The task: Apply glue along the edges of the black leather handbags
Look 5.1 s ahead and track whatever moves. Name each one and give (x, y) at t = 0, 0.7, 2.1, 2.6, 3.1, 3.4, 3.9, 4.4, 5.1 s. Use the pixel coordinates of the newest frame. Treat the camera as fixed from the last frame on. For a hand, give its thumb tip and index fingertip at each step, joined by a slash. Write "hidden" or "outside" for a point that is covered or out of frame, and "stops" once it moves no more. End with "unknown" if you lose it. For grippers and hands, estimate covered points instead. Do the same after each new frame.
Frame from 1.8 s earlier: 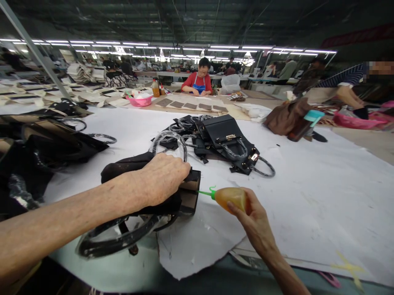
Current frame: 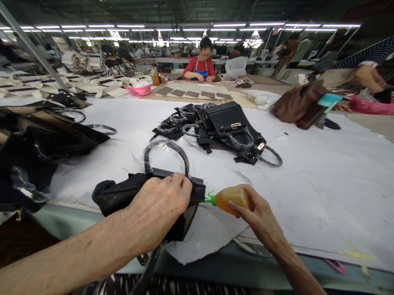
glue bottle with green nozzle: (231, 200) (233, 200) (232, 205) (235, 212) (237, 220) (239, 229) (241, 228) (243, 232) (241, 248)
left hand: (155, 214)/(180, 194) (152, 221)/(179, 200) (163, 207)/(181, 200) (165, 205)/(181, 198) stops
right hand: (229, 199)/(233, 193) (231, 197)/(233, 194) (231, 200)/(233, 198) (234, 207)/(235, 206) (238, 214)/(239, 214) (241, 222)/(240, 224) (240, 219)/(237, 219) (244, 221)/(240, 228) (245, 233)/(235, 241)

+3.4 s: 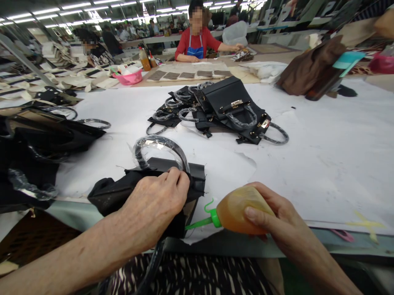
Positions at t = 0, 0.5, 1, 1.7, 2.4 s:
glue bottle with green nozzle: (243, 211) (244, 209) (246, 214) (246, 228) (250, 223)
right hand: (244, 205)/(243, 205) (243, 202)/(240, 201) (248, 203)/(244, 209) (249, 215)/(238, 222) (247, 222)/(252, 208)

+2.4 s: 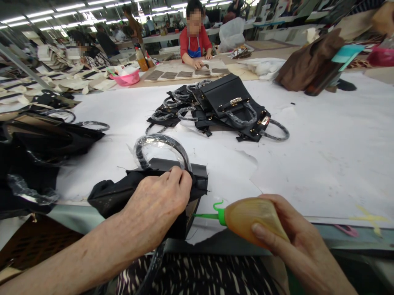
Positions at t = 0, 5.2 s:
left hand: (165, 193)/(180, 187) (91, 103)/(86, 105)

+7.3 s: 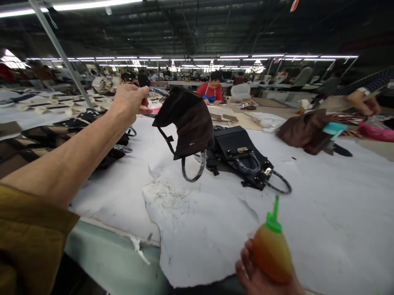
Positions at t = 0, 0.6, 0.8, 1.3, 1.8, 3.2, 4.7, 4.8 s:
glue bottle with green nozzle: (272, 250) (255, 244) (280, 244) (306, 234) (312, 214) (330, 215) hidden hidden
black leather handbag: (188, 123) (189, 146) (197, 151) (204, 162) (219, 179) (231, 213) (223, 188) (223, 188)
left hand: (149, 90)/(147, 98) (150, 102)/(146, 111) (152, 104)/(148, 113) (162, 111)/(157, 118) (173, 123)/(169, 131) (195, 162)/(190, 168) unknown
right hand: (274, 244)/(257, 239) (267, 237)/(250, 233) (291, 239)/(275, 232) (313, 237)/(289, 223) (319, 211)/(295, 196) (332, 203)/(290, 194) unknown

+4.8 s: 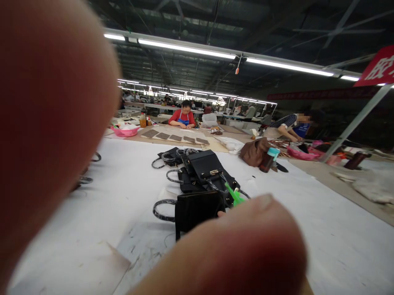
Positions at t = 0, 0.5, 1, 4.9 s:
black leather handbag: (198, 213) (198, 213) (198, 220) (185, 213)

